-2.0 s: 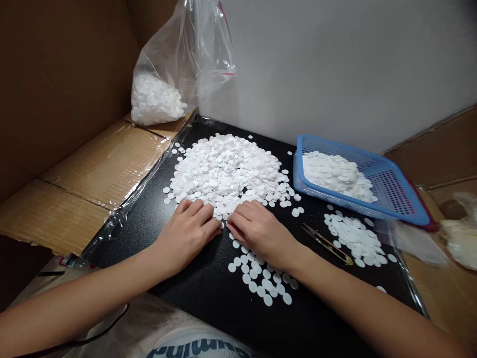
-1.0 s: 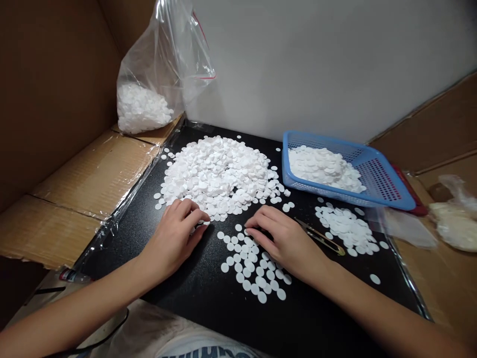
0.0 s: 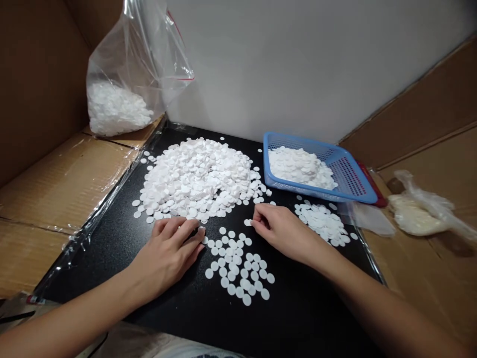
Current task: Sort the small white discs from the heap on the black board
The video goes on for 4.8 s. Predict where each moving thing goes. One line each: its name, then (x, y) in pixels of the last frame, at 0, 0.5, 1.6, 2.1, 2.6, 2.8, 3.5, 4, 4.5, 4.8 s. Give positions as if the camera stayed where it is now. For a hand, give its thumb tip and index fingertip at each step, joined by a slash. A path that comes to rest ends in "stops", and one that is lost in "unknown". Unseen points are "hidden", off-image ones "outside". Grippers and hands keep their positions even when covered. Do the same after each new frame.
small batch of white discs: (238, 266) (238, 266) (247, 273) (239, 267) (239, 267) (239, 267) (242, 267) (237, 267) (234, 268) (242, 254)
left hand: (199, 241)/(205, 234) (207, 254)/(217, 241) (233, 305)/(253, 255) (192, 277)/(209, 238) outside/(192, 289) outside/(193, 324) (224, 292)/(231, 250) (251, 277)/(248, 268) (233, 254)/(233, 254) (231, 258)/(237, 252)
right hand: (256, 219)/(262, 229) (266, 223)/(269, 230) (251, 225)/(251, 230) (252, 259)/(248, 219) (264, 242)/(254, 239) (258, 241)/(261, 247) (241, 321)/(254, 239) (231, 281)/(228, 244) (218, 263)/(216, 254) (226, 251)/(234, 260)

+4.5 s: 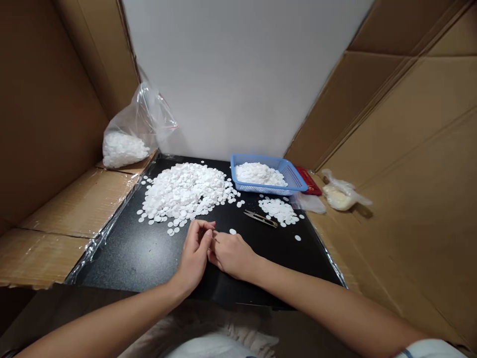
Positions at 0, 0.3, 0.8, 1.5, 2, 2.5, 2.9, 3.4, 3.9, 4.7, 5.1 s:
small batch of white discs: (218, 249) (225, 241) (263, 164) hidden hidden hidden hidden hidden hidden hidden hidden
left hand: (211, 227)/(212, 230) (209, 228)/(215, 229) (242, 259)/(251, 251) (232, 257)/(245, 259) (201, 244)/(215, 246) (215, 257)/(220, 250) (205, 233)/(208, 237) (207, 233)/(219, 231) (205, 232)/(218, 230) (162, 230)/(164, 226) (177, 235)/(177, 225)
right hand: (206, 247)/(204, 242) (211, 237)/(217, 244) (254, 157)/(253, 161) (214, 218)/(208, 222) (236, 233)/(219, 234) (229, 247)/(217, 225) (222, 330)/(205, 285) (201, 313)/(201, 256) (181, 304)/(186, 267) (209, 222)/(200, 224) (197, 250)/(198, 250)

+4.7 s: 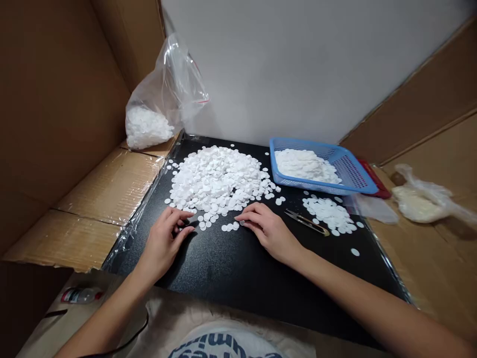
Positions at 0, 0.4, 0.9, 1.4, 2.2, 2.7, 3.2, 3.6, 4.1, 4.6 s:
left hand: (192, 225)/(194, 219) (207, 230)/(207, 218) (208, 233)/(208, 227) (203, 230)/(205, 235) (207, 237)/(213, 227) (213, 239)/(213, 244) (205, 229)/(203, 234) (200, 238)/(194, 240) (190, 243)/(191, 239) (196, 236)/(195, 242)
right hand: (246, 219)/(235, 220) (231, 250)/(232, 249) (217, 224)/(216, 226) (214, 228)/(215, 230) (226, 224)/(222, 227) (239, 225)/(238, 229) (213, 222)/(218, 227) (222, 224)/(224, 229) (211, 224)/(211, 225) (206, 223)/(206, 227)

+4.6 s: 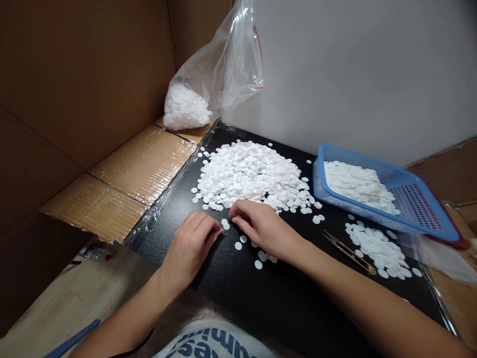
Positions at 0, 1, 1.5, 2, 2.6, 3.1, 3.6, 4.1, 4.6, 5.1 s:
left hand: (221, 230)/(220, 236) (226, 232)/(235, 230) (231, 235)/(238, 236) (233, 227)/(241, 226) (252, 236)/(270, 234) (255, 238)/(272, 234) (257, 220)/(253, 221) (253, 223)/(255, 216) (265, 220)/(264, 219) (263, 227)/(263, 229)
right hand: (233, 218)/(232, 222) (261, 226)/(255, 230) (252, 237)/(255, 242) unknown

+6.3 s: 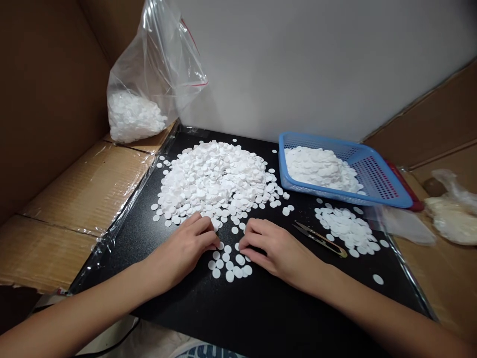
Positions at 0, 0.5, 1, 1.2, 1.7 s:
metal thread snips: (320, 240) (320, 240) (320, 240) (320, 240) (375, 242)
single white disc: hidden hidden (252, 224) (267, 227) (314, 234)
left hand: (213, 240)/(218, 250) (229, 244)/(236, 233) (255, 229)/(251, 228) (284, 232)/(274, 231) (334, 239)/(318, 237)
right hand: (243, 247)/(241, 251) (244, 218)/(241, 223) (256, 221)/(260, 227) (304, 226)/(304, 227) (352, 236)/(327, 213)

